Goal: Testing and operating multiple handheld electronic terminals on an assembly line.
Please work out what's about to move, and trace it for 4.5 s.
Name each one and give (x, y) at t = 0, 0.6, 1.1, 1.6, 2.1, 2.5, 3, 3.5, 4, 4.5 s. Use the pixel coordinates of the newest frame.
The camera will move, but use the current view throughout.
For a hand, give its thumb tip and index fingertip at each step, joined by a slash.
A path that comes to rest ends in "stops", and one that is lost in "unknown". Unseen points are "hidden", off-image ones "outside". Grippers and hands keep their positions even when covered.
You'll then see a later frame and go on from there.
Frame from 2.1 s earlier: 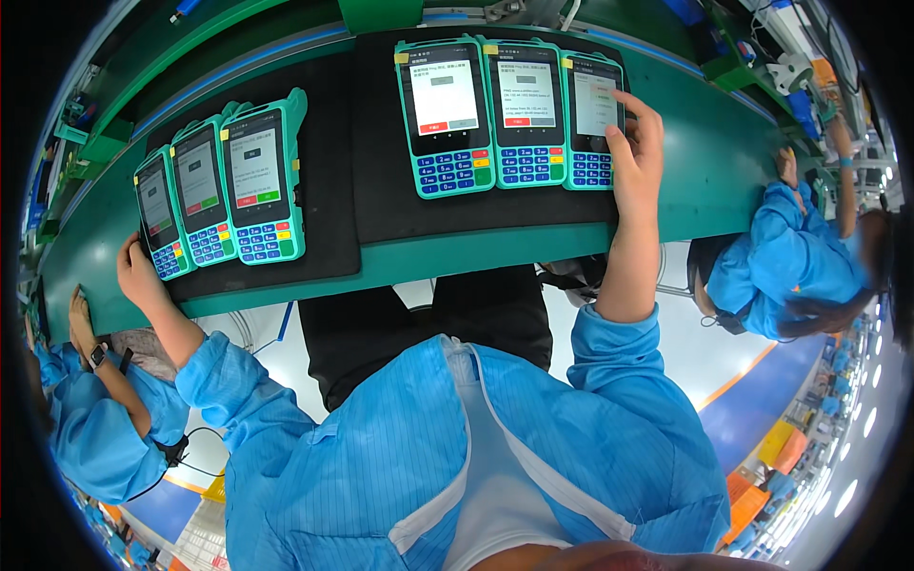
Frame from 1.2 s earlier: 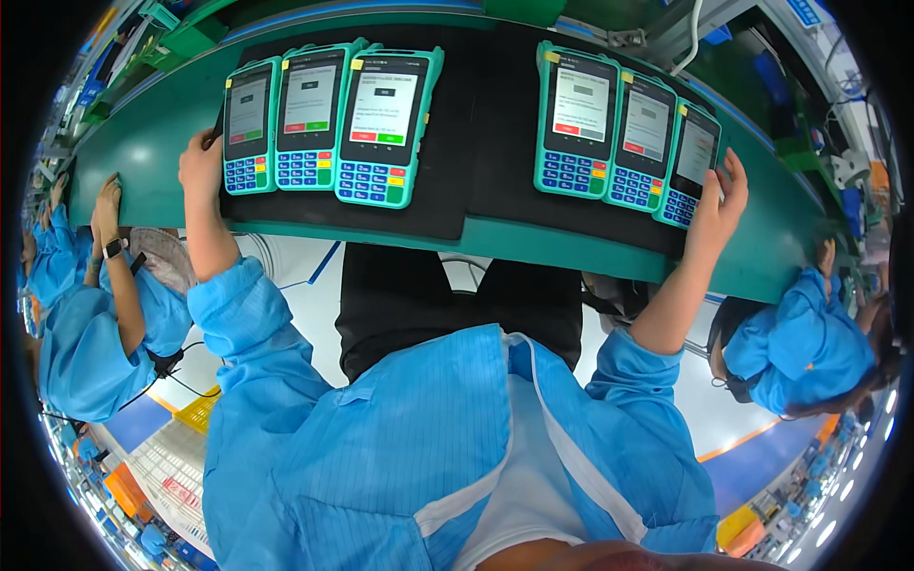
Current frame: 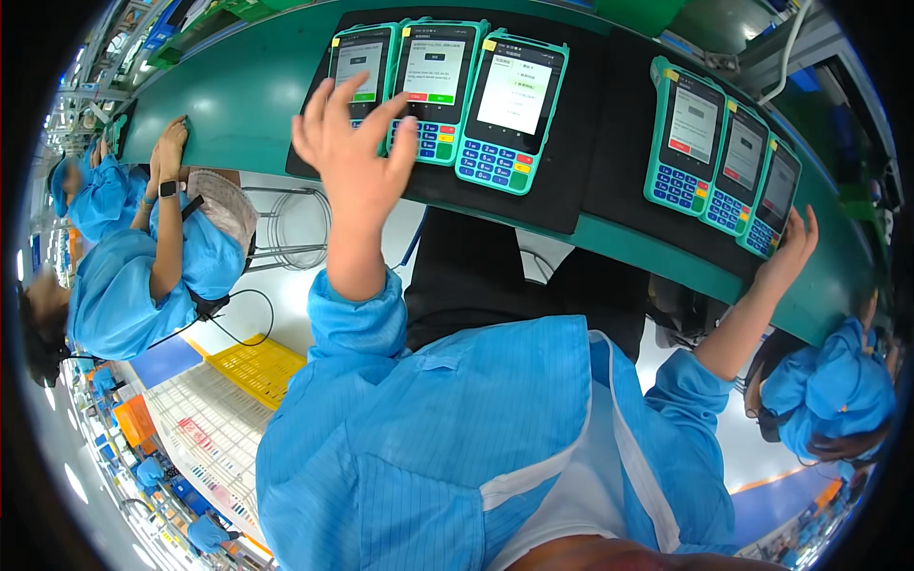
left hand: (411, 126)/(408, 103) (420, 135)/(424, 107) (491, 121)/(498, 86) (483, 92)/(480, 59) (388, 81)/(390, 59) (371, 69)/(371, 45) (360, 66)/(348, 67) (370, 66)/(362, 66) (374, 65)/(370, 63) (379, 64)/(377, 63)

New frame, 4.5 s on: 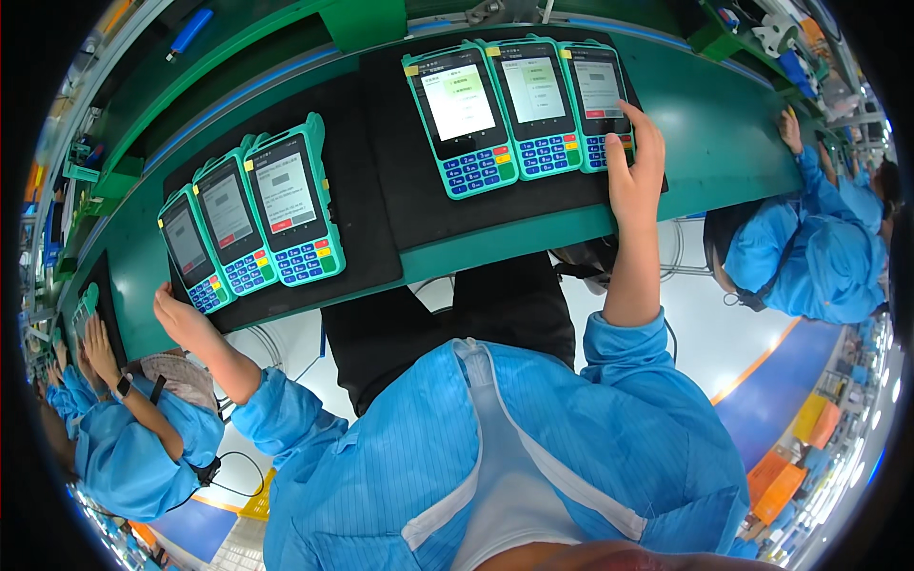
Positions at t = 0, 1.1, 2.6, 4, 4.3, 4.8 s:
black mat with three teal terminals: (523, 121) (523, 121) (630, 126) (641, 126) stops
black mat with three teal terminals: (254, 217) (254, 217) (349, 177) (431, 172) (410, 180) (410, 180)
left hand: (159, 294)/(164, 283) (157, 297)/(167, 287) (201, 213)/(209, 210) (290, 213)/(277, 201) (285, 218)/(270, 206) (278, 222)/(264, 209)
right hand: (613, 138)/(623, 108) (604, 143)/(612, 118) (640, 160)/(680, 132) (450, 220)/(438, 177) (398, 240)/(378, 198) (355, 224)/(341, 185)

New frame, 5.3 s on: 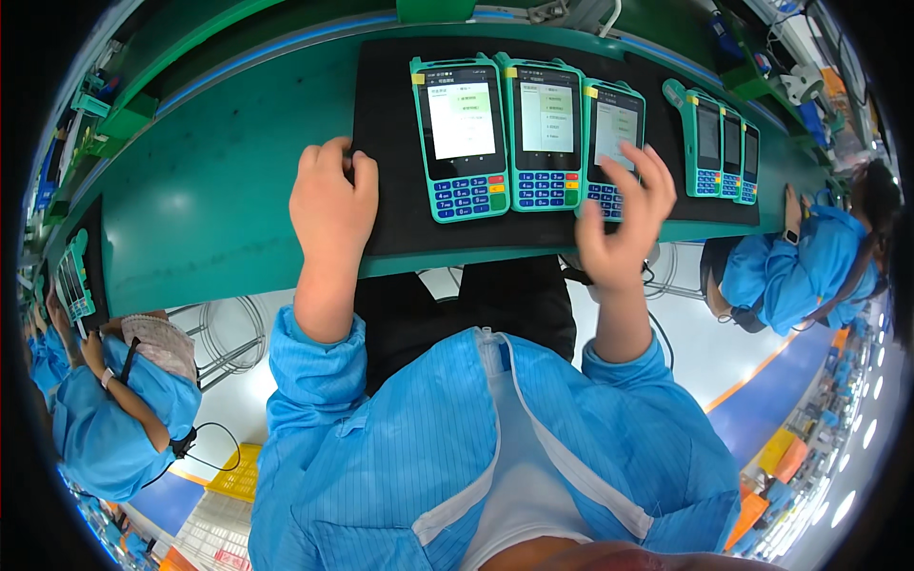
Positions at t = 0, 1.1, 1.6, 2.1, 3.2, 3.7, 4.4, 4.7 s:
black mat with three teal terminals: (540, 146) (760, 151) (750, 153) stops
left hand: (360, 155)/(348, 143) (779, 149)/(760, 153) (762, 140)/(749, 146) (738, 58)/(725, 88) (656, 32)/(684, 56) (682, 83)/(667, 69) (679, 85)/(676, 67) (680, 86)/(676, 68)
right hand: (592, 202)/(608, 161) (797, 225)/(789, 220) (779, 206)/(777, 200) (758, 112)/(746, 136) (710, 86)/(692, 119) (724, 89)/(720, 129) (694, 90)/(692, 110) (692, 92)/(690, 110)

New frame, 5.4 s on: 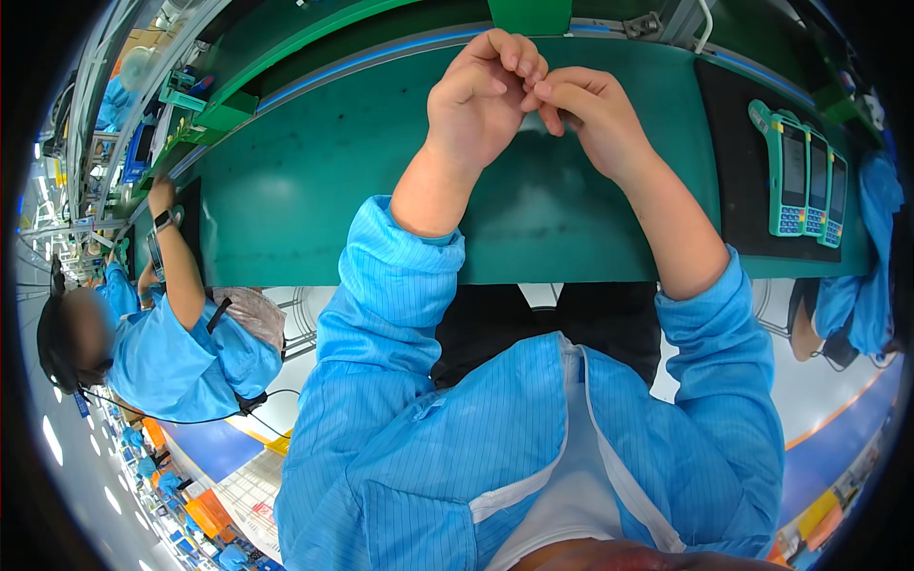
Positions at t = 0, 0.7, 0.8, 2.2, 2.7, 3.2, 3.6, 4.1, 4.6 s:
black mat with three teal terminals: (177, 240) (177, 240) (177, 240) (177, 240) (245, 194) (333, 161) (486, 154) (541, 147) (541, 147)
left hand: (492, 84)/(503, 68) (467, 75)/(486, 62) (475, 80)/(495, 64) (252, 178)/(255, 161) (203, 206)/(199, 202) (244, 187)/(236, 181) (356, 181)/(333, 186) (425, 66)/(419, 64) (458, 141)/(460, 69)
right hand: (544, 88)/(536, 107) (536, 95)/(550, 124) (536, 98)/(558, 129) (516, 92)/(523, 139) (534, 48)/(533, 91) (557, 43)/(547, 78) (636, 44)/(653, 10) (594, 85)/(588, 53) (553, 120)/(558, 50)

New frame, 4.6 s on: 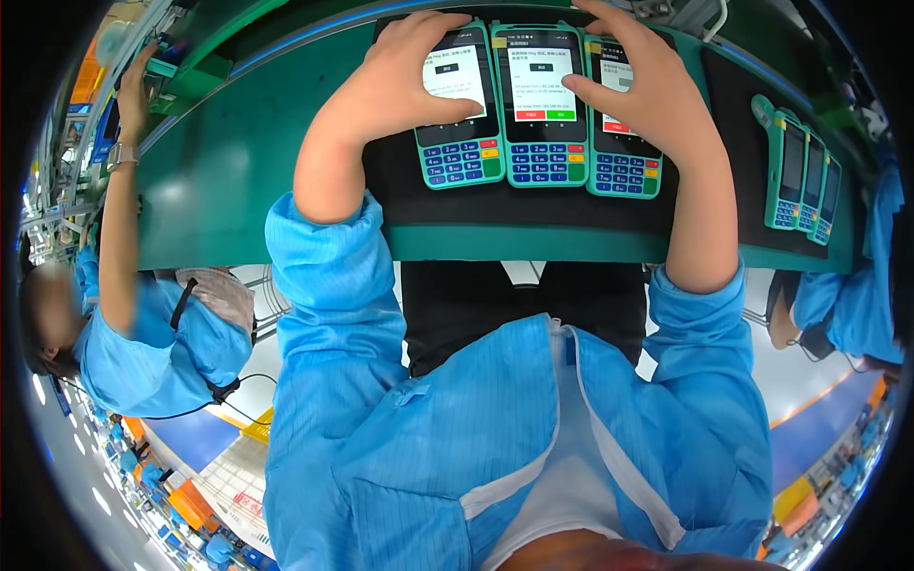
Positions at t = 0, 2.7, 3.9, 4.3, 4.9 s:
left hand: (460, 99)/(470, 20) (451, 59)/(470, 22) stops
right hand: (582, 82)/(591, 9) (647, 68)/(622, 20) (634, 28)/(604, 28) unknown

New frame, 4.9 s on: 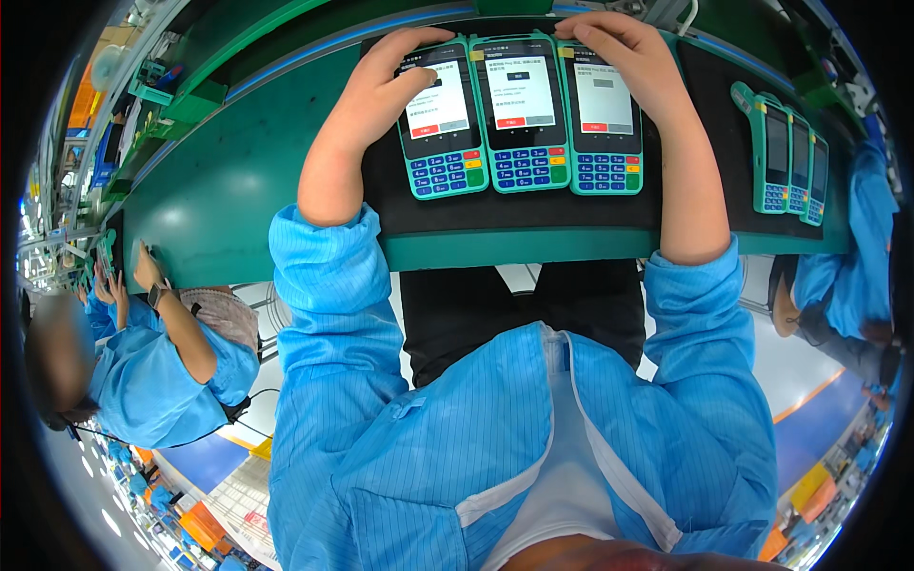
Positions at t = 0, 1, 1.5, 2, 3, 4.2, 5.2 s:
right hand: (582, 35)/(564, 33) (540, 61)/(560, 32) (594, 36)/(584, 22) (565, 61)/(566, 36) (559, 60)/(564, 34) (610, 103)/(582, 30) (548, 105)/(551, 37)

